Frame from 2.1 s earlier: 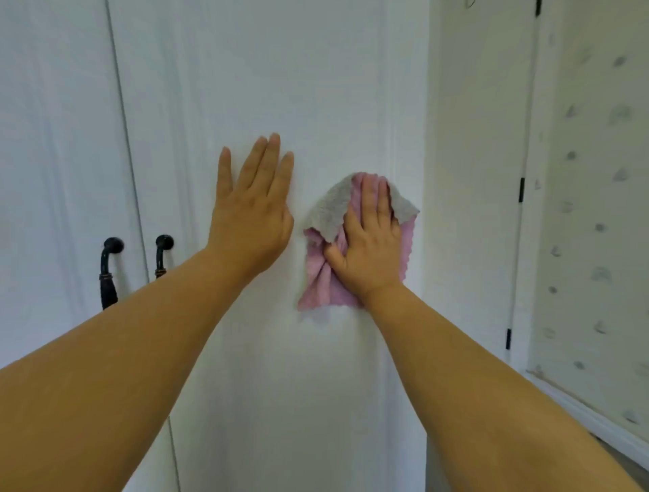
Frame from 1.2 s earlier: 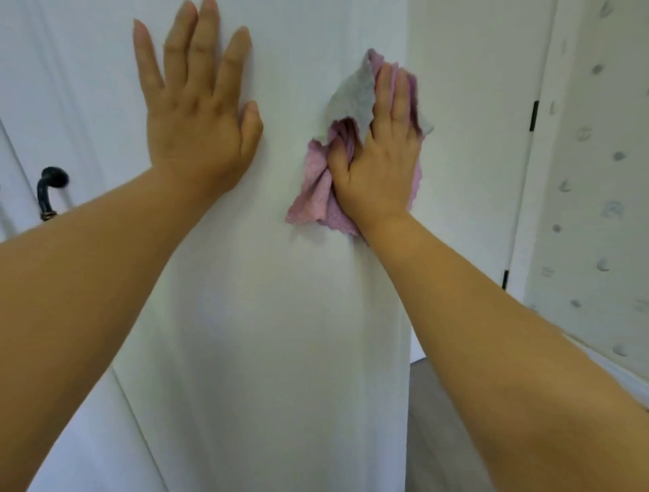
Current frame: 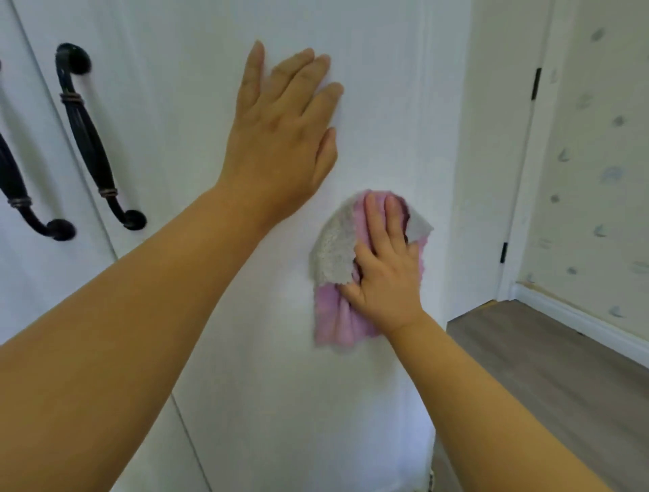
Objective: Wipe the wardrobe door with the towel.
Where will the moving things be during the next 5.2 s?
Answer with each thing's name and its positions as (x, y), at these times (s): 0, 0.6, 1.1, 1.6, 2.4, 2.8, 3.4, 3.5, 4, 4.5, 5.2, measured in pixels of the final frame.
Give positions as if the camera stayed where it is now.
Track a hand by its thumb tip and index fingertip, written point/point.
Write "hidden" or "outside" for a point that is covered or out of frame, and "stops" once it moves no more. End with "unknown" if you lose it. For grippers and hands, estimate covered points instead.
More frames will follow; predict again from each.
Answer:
pink and gray towel: (363, 266) (233, 229) (231, 258) (228, 320) (336, 346) (299, 362) (280, 422) (280, 402) (287, 467) (291, 434) (304, 415)
left hand: (324, 122)/(324, 84) (155, 265)/(156, 257) (121, 281)/(122, 242) (141, 326)/(142, 285) (230, 418)/(205, 385) (225, 419)/(204, 381) (221, 428)/(205, 392) (230, 425)/(205, 390) (229, 450)/(214, 410) (257, 451)/(250, 423) (225, 473)/(234, 440)
right hand: (332, 259)/(355, 200) (184, 226)/(218, 158) (184, 248)/(195, 185) (184, 314)/(218, 255) (300, 346)/(315, 323) (278, 355)/(286, 318) (255, 415)/(255, 382) (250, 398)/(257, 363) (255, 473)/(259, 437) (302, 451)/(310, 448) (277, 440)/(305, 404)

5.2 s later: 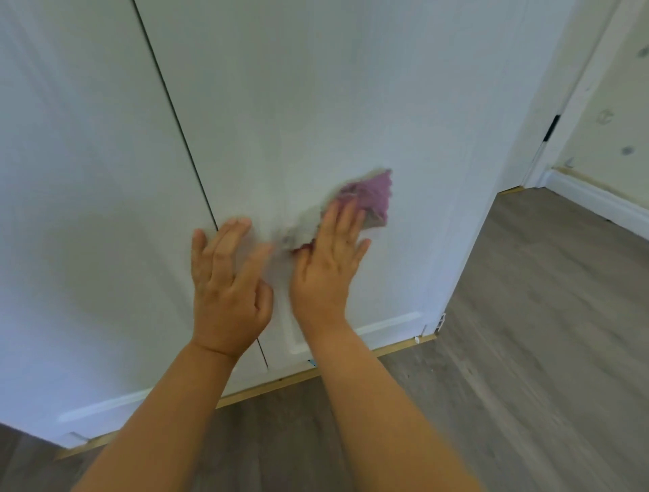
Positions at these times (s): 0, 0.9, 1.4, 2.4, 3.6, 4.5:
pink and gray towel: (343, 213) (301, 299) (295, 348) (414, 315) (326, 332) (407, 313)
left hand: (253, 266)/(262, 233) (234, 281)/(229, 228) (237, 293)/(236, 236) (281, 303)/(250, 252) (280, 309)/(255, 254) (311, 300)/(296, 238)
right hand: (310, 238)/(346, 200) (301, 323)/(287, 296) (299, 355)/(288, 348) (421, 319)/(418, 314) (311, 330)/(327, 349) (387, 323)/(419, 302)

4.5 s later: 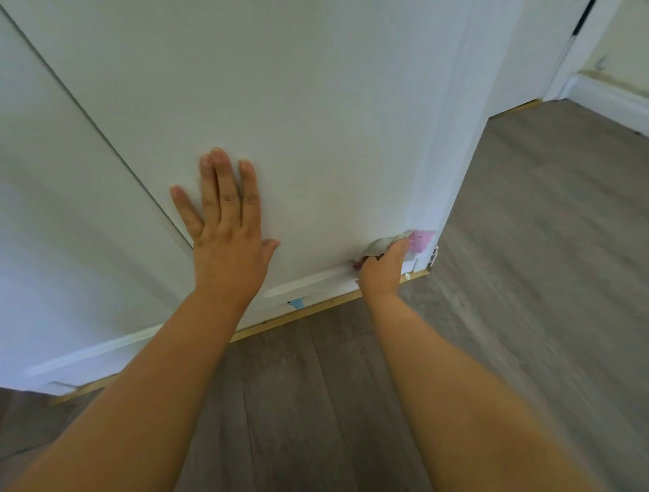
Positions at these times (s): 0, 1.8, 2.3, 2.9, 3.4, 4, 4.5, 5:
pink and gray towel: (393, 248) (251, 279) (219, 196) outside hidden hidden hidden hidden
left hand: (274, 236)/(234, 156) (189, 268)/(226, 220) (134, 254)/(112, 179) unknown
right hand: (370, 260)/(407, 234) (218, 275)/(234, 269) (167, 204)/(227, 165) unknown

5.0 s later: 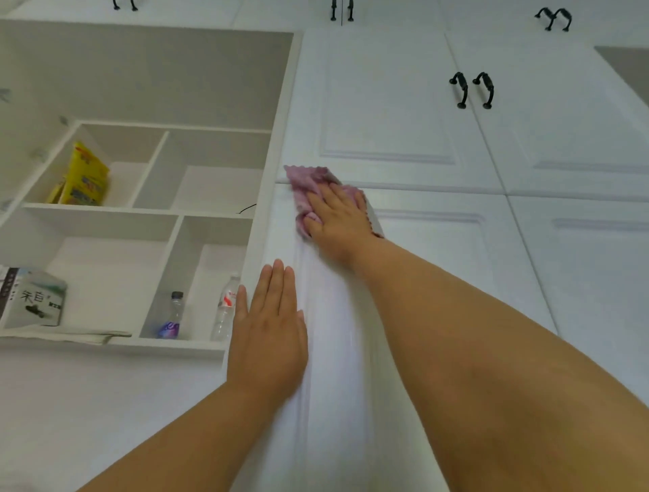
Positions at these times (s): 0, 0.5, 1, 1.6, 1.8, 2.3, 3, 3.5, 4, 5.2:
pink and gray towel: (324, 203) (319, 205) (355, 224) (442, 241) (316, 234) (425, 245) (331, 372) (321, 374) (309, 266) (449, 457)
left hand: (294, 310)/(282, 271) (295, 311)/(283, 270) (294, 311)/(281, 265) (294, 309)/(268, 269) (284, 317)/(259, 268) (276, 310)/(257, 273) (255, 353)/(237, 322) (275, 368)/(248, 324) (267, 369)/(250, 323) (345, 362)/(339, 312)
right hand: (312, 212)/(310, 181) (306, 220)/(301, 191) (325, 232)/(327, 202) (404, 232)/(423, 206) (300, 238)/(304, 202) (389, 242)/(404, 216) (324, 379)/(314, 351) (306, 390)/(296, 348) (287, 277)/(295, 238) (428, 482)/(419, 410)

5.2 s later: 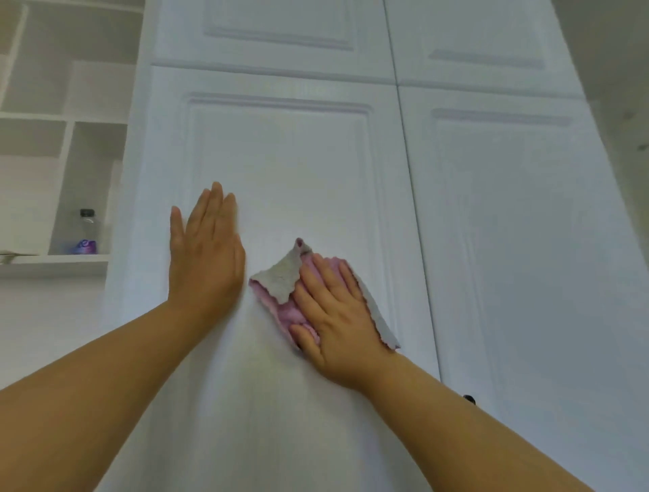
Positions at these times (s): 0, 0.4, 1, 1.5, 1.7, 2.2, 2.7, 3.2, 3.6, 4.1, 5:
pink and gray towel: (314, 299) (347, 192) (356, 215) (367, 124) (373, 151) (276, 239) (325, 269) (222, 213) (201, 357) (346, 352) (327, 337)
left hand: (227, 236)/(223, 196) (242, 236)/(236, 200) (241, 238)/(237, 201) (242, 236)/(237, 201) (242, 232)/(236, 196) (219, 225)/(221, 199) (151, 312)/(128, 271) (141, 315)/(115, 280) (96, 319)/(85, 286) (156, 327)/(120, 290) (175, 340)/(150, 297)
right hand: (295, 316)/(294, 270) (331, 200)/(329, 162) (333, 213)/(339, 177) (342, 120)/(363, 92) (346, 149)/(363, 116) (243, 250)/(244, 212) (296, 277)/(310, 238) (194, 218)/(209, 178) (169, 371)/(181, 315) (315, 358)/(322, 317) (290, 327)/(303, 283)

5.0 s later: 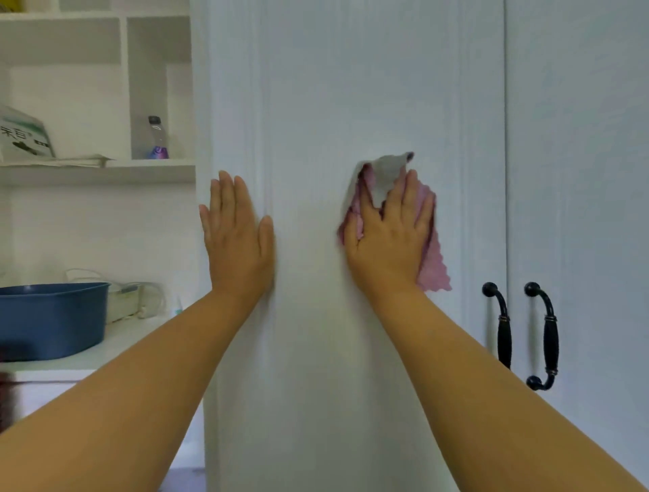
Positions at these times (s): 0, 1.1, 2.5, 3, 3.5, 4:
pink and gray towel: (393, 221) (367, 260) (438, 312) (327, 319) (362, 207) (334, 162)
left hand: (259, 216)/(233, 180) (262, 214)/(231, 176) (299, 244)/(297, 200) (286, 244)/(288, 201) (252, 256)/(233, 213) (248, 261)/(219, 219)
right hand: (358, 211)/(372, 169) (315, 269)/(332, 229) (416, 301)/(438, 267) (304, 324)/(303, 285) (339, 197)/(344, 163) (330, 166)/(308, 147)

